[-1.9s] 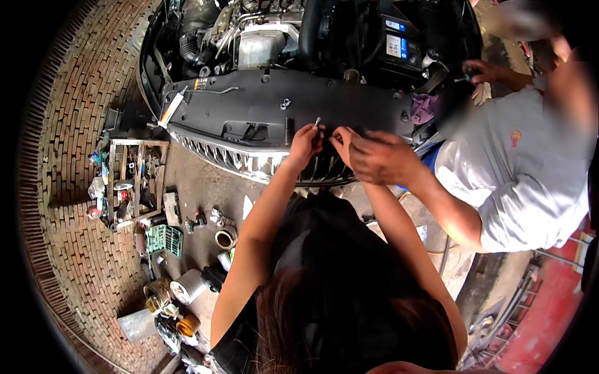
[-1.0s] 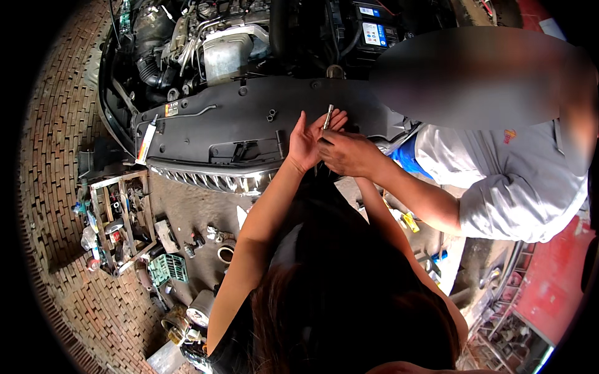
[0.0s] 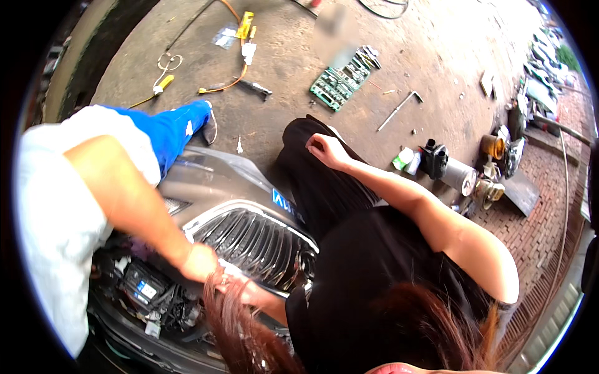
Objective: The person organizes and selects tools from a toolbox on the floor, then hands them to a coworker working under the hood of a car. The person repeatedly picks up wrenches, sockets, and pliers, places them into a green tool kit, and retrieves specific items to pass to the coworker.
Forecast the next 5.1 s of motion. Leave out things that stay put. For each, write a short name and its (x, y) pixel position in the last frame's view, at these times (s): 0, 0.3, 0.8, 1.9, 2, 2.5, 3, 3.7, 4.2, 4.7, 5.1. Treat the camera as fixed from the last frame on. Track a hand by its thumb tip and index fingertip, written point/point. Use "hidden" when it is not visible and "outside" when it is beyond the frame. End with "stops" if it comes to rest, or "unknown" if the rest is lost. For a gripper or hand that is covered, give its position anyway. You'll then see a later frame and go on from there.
slim silver socket extension: hidden hidden hidden hidden hidden (297, 173) (263, 295) (272, 313) (261, 281) (261, 281) (267, 288)
small silver socket: hidden hidden hidden (343, 74) (337, 70) (315, 66) (190, 292) (192, 277) (262, 284) (231, 265) hidden
left hand: (220, 256)/(217, 247) (251, 206)/(251, 198) (300, 158)/(300, 154) (306, 155)/(307, 152) (306, 157)/(308, 154) (298, 178)/(299, 170) (265, 293)/(260, 288) (271, 312)/(269, 309) (263, 281)/(257, 279) (262, 278)/(256, 277) (265, 286)/(260, 284)
right hand: (310, 150)/(310, 146) (336, 133)/(336, 131) (352, 89)/(353, 88) (343, 75)/(346, 74) (340, 69)/(341, 67) (321, 72)/(315, 62) (186, 287)/(189, 285) (186, 278)/(188, 274) (256, 282)/(252, 281) (236, 271)/(225, 272) (234, 263)/(226, 261)

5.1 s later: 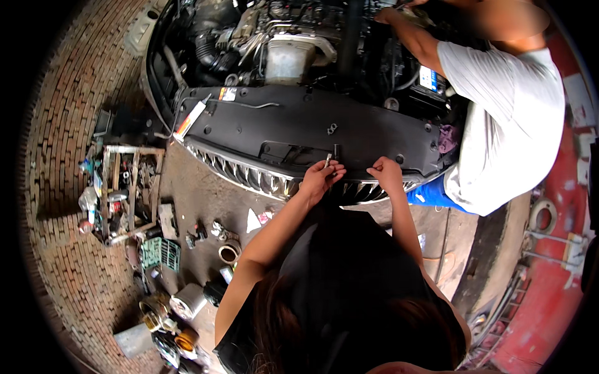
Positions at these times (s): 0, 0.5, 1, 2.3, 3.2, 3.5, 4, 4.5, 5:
slim silver socket extension: (328, 162) (323, 159) (317, 158) (313, 157) (309, 156) (303, 158) (305, 159) (357, 177) hidden
green-handled socket driver: hidden hidden hidden (383, 170) (342, 160) (327, 143) (346, 156) (403, 237) (389, 251)
pair of small metal nuts: (331, 128) (331, 128) (347, 125) hidden hidden hidden hidden hidden hidden
left hand: (332, 166)/(336, 163) (327, 164)/(333, 160) (321, 163)/(327, 159) (315, 161)/(321, 159) (311, 159)/(318, 157) (307, 160)/(313, 160) (310, 162)/(314, 161) (357, 182)/(358, 189) (392, 242)/(385, 246)
right hand: (369, 170)/(376, 167) (338, 144)/(343, 135) (338, 127)/(342, 126) (391, 177)/(396, 166) (339, 162)/(344, 167) (326, 157)/(337, 153) (340, 158)/(341, 158) (408, 227)/(401, 227) (400, 247)/(394, 244)

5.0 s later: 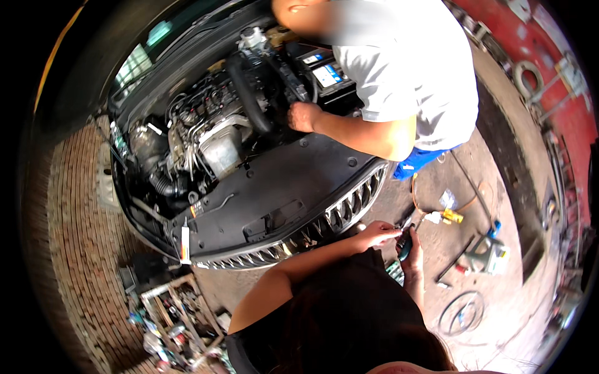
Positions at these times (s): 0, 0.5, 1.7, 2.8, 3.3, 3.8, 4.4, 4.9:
black deep socket: hidden hidden outside (474, 368) (462, 347) (410, 324) (408, 315) (405, 312)
green-handled socket driver: (405, 238) (405, 274) outside outside (463, 363) (439, 328) (400, 292) (398, 290)
left hand: (399, 231)/(397, 238) (388, 268)/(382, 269) outside/(424, 373) (468, 372)/(466, 372) (461, 349)/(459, 351) (406, 322)/(407, 322) (413, 317)/(413, 317) (409, 313)/(409, 314)
right hand: (413, 228)/(405, 230) (399, 270)/(393, 268) (431, 373)/(428, 370) outside (465, 358)/(459, 367) (437, 329)/(437, 330) (403, 291)/(401, 290) (395, 294)/(400, 291)

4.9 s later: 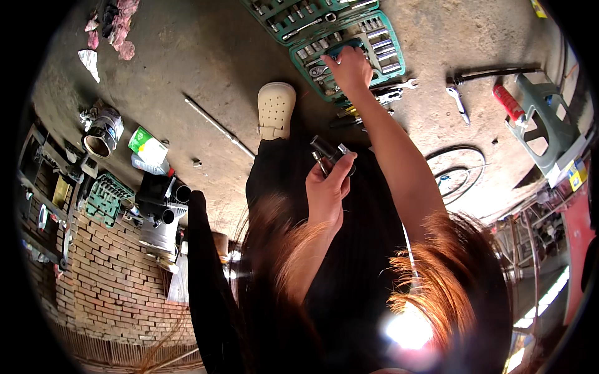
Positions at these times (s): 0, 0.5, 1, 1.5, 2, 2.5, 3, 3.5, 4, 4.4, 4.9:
slim silver socket extension: (320, 163) (319, 154) (325, 159) (331, 163) (330, 161) (320, 161) (311, 158) (310, 158) (311, 157) (315, 154) (337, 136)
small silver socket: (343, 150) (342, 143) (351, 165) (364, 156) (362, 155) (349, 143) (338, 137) (355, 30) hidden hidden hidden
black deep socket: (328, 151) (326, 147) (330, 158) (341, 152) (339, 155) (327, 147) (314, 143) (314, 142) (314, 140) (317, 137) (351, 131)
left hand: (349, 156)/(349, 158) (345, 152)/(353, 153) (349, 173)/(358, 172) (363, 167)/(361, 163) (355, 163)/(363, 162) (353, 156)/(346, 154) (342, 148)/(339, 145) (338, 146)/(338, 143) (340, 143)/(340, 141) (344, 140)/(344, 139) (344, 139)/(360, 147)
right hand: (325, 60)/(343, 59) (324, 59)/(339, 60) (323, 60)/(335, 59) (366, 145)/(357, 149) (369, 149)/(352, 148) (351, 139)/(348, 138) (343, 136)/(342, 134) (352, 32)/(361, 29) (358, 28)/(366, 30) (394, 58)/(362, 52) (359, 107)/(334, 115)

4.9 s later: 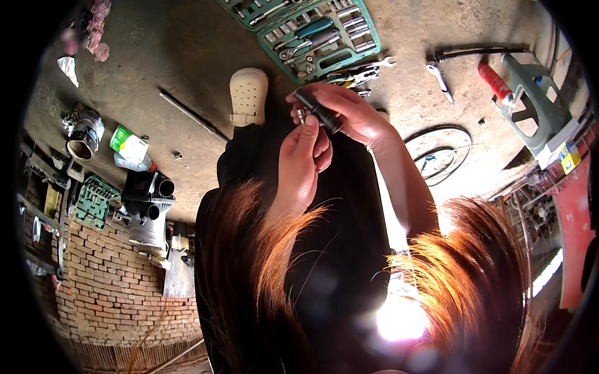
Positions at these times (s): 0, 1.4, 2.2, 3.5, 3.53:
slim silver socket extension: (302, 117) (303, 111) hidden (303, 105) (303, 104)
black deep socket: (317, 110) (333, 113) (337, 196) (327, 54) (325, 55)
left hand: (309, 119)/(328, 127) (312, 116)/(317, 112) (232, 120)/(244, 116) (307, 111)/(319, 116) (308, 109)/(320, 114)
right hand: (324, 85)/(300, 96) (318, 132)/(318, 125) (332, 207)/(335, 194) (314, 56)/(326, 52) (315, 59)/(327, 55)

